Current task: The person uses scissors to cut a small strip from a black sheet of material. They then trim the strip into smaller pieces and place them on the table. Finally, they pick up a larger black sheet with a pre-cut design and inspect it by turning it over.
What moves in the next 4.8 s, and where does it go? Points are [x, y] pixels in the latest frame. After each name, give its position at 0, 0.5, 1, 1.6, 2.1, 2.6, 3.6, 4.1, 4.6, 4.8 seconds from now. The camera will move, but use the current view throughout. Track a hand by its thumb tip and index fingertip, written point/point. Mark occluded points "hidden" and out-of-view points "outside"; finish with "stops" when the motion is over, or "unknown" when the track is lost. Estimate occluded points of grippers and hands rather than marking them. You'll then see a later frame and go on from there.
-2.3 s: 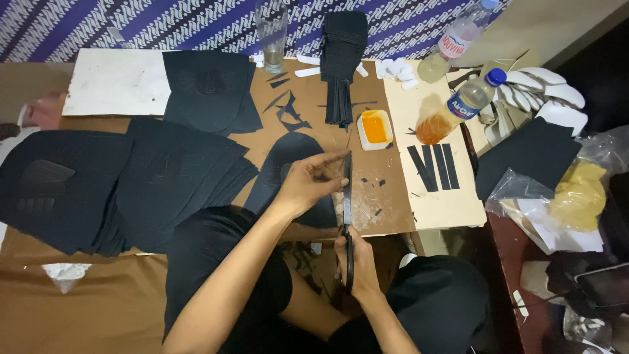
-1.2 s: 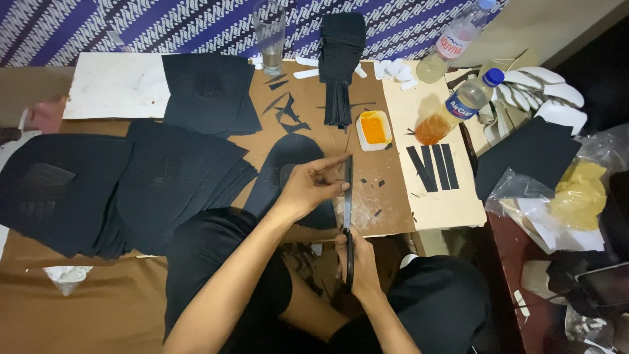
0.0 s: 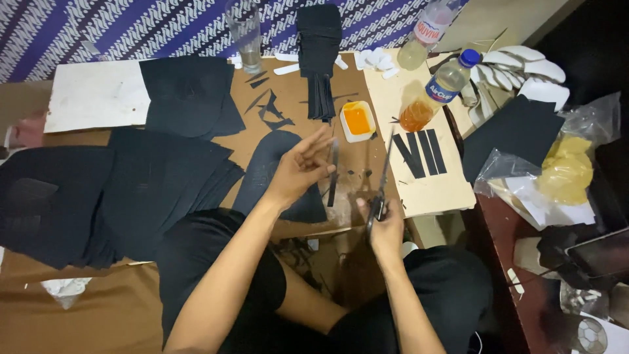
large black scissors: [381, 191] [378, 189] [387, 196] [391, 218] [365, 245] [357, 237] [353, 240] [350, 240] stops
thin black strip: [333, 175] [336, 178] [354, 179] [363, 185] [351, 182] [349, 185] stops
left hand: [335, 169]/[326, 126] [330, 169]/[322, 134] [351, 200]/[350, 191] [351, 194]/[355, 187] [343, 182]/[349, 178] [346, 185]/[345, 188] [343, 188]/[342, 194] [340, 190]/[340, 196] stops
right hand: [360, 200]/[375, 213] [339, 204]/[359, 202] [352, 202]/[367, 203] [378, 230]/[379, 236] [358, 256]/[357, 265] [352, 245]/[355, 260] [345, 246]/[345, 263] [341, 247]/[340, 261] [339, 247]/[341, 267] [340, 248]/[339, 268]

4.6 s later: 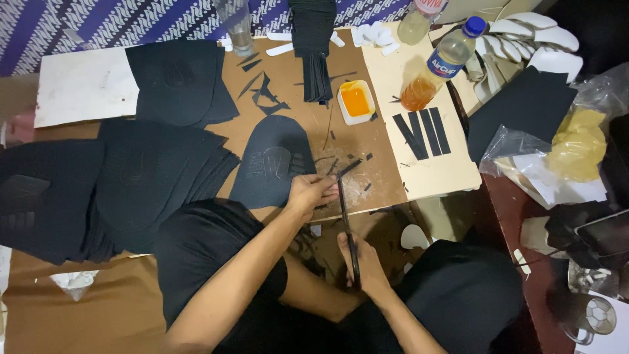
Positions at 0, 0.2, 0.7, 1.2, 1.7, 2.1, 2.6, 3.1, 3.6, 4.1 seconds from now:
large black scissors: [347, 228] [347, 229] [354, 225] [379, 209] [375, 213] [376, 214] [377, 215] [352, 228] stops
left hand: [336, 177]/[335, 180] [335, 178]/[335, 183] [319, 163]/[321, 163] [323, 161]/[319, 154] [341, 177]/[337, 176] [342, 173]/[342, 171] [340, 169]/[337, 160] [334, 163]/[339, 160] [336, 165]/[338, 165] [338, 169]/[340, 167]
right hand: [336, 233]/[339, 253] [337, 234]/[337, 254] [351, 239]/[347, 245] [370, 213]/[365, 239] [363, 216]/[360, 240] [367, 217]/[358, 236] [373, 223]/[362, 244] [349, 243]/[347, 255] [345, 242]/[349, 258] [344, 238]/[349, 256]

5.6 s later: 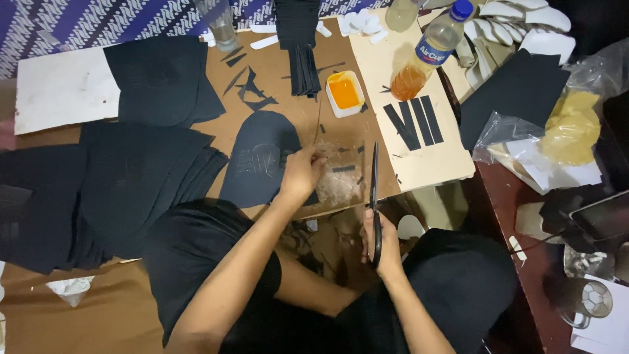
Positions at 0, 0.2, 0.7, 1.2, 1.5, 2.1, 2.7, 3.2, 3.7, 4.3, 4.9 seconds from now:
large black scissors: [374, 202] [375, 201] [375, 201] [376, 201] [376, 201] [369, 205] [351, 217] [350, 217] [350, 217] [349, 214] [371, 172]
thin black strip: [343, 169] [343, 169] [343, 169] [343, 169] [343, 169] [341, 164] [340, 159] [341, 161] [341, 161] [334, 157] hidden
left hand: [322, 160]/[323, 157] [326, 163]/[324, 159] [322, 162]/[326, 150] [320, 162]/[324, 152] [323, 162]/[326, 150] [341, 169]/[338, 161] [333, 163]/[332, 161] [336, 165]/[333, 168] [336, 165]/[335, 171] [324, 161]/[327, 170] [244, 151]/[252, 152]
right hand: [367, 211]/[360, 233] [366, 210]/[360, 234] [368, 209]/[360, 234] [369, 209]/[362, 233] [369, 208]/[362, 234] [361, 213]/[357, 239] [345, 227]/[347, 243] [348, 221]/[345, 240] [343, 227]/[343, 245] [336, 219]/[347, 240] [372, 190]/[388, 180]

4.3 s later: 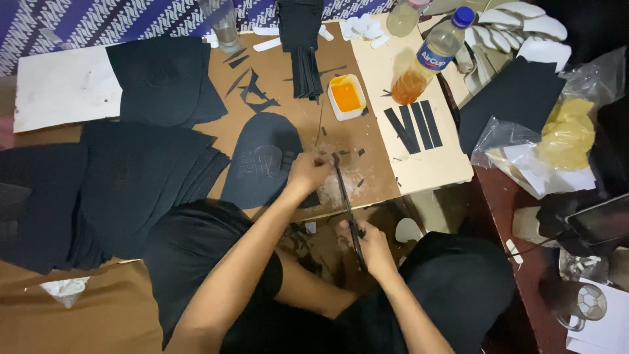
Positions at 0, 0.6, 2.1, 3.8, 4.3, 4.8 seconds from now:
large black scissors: [350, 214] [372, 173] [369, 167] stops
thin black strip: [335, 158] hidden [332, 199] [362, 180] [354, 172] [344, 177]
rounded black sheet with cut design: [265, 161] [272, 164] [270, 152] [307, 161] [308, 157] [308, 167]
left hand: [325, 162]/[327, 171] [247, 151]/[255, 152] [243, 136]/[233, 134] [331, 216]/[333, 192] [266, 165]/[278, 142] [274, 173]/[289, 150]
right hand: [337, 219]/[348, 241] [373, 192]/[389, 181] [335, 198]/[334, 194] [367, 183]/[371, 181] [359, 174]/[361, 172] [350, 178]/[355, 178]

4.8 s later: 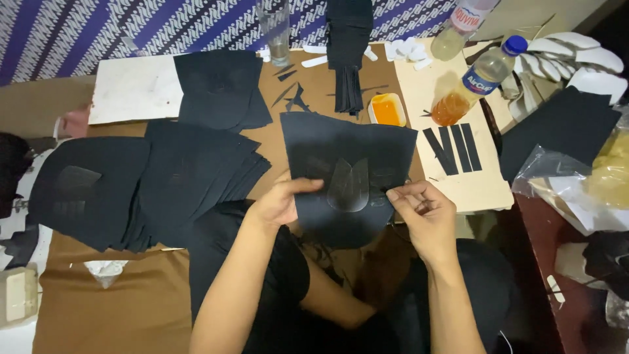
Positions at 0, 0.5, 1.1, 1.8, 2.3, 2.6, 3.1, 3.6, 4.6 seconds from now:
thin black strip: [385, 192] [389, 203] [377, 199] [378, 200] [375, 199] [375, 200] [374, 202] [373, 200] [379, 202]
left hand: [317, 182]/[332, 161] [306, 170]/[323, 162] [310, 173]/[327, 163] [314, 168]/[330, 162] [312, 167]/[329, 162] [311, 168]/[326, 161] [310, 171]/[325, 161] stops
right hand: [391, 194]/[396, 194] [399, 203]/[400, 192] [383, 202]/[388, 200] [381, 201]/[386, 197] [382, 199]/[386, 198] [381, 202]/[387, 199] [380, 202]/[386, 199] [379, 202]/[387, 201] [371, 200]/[397, 180]

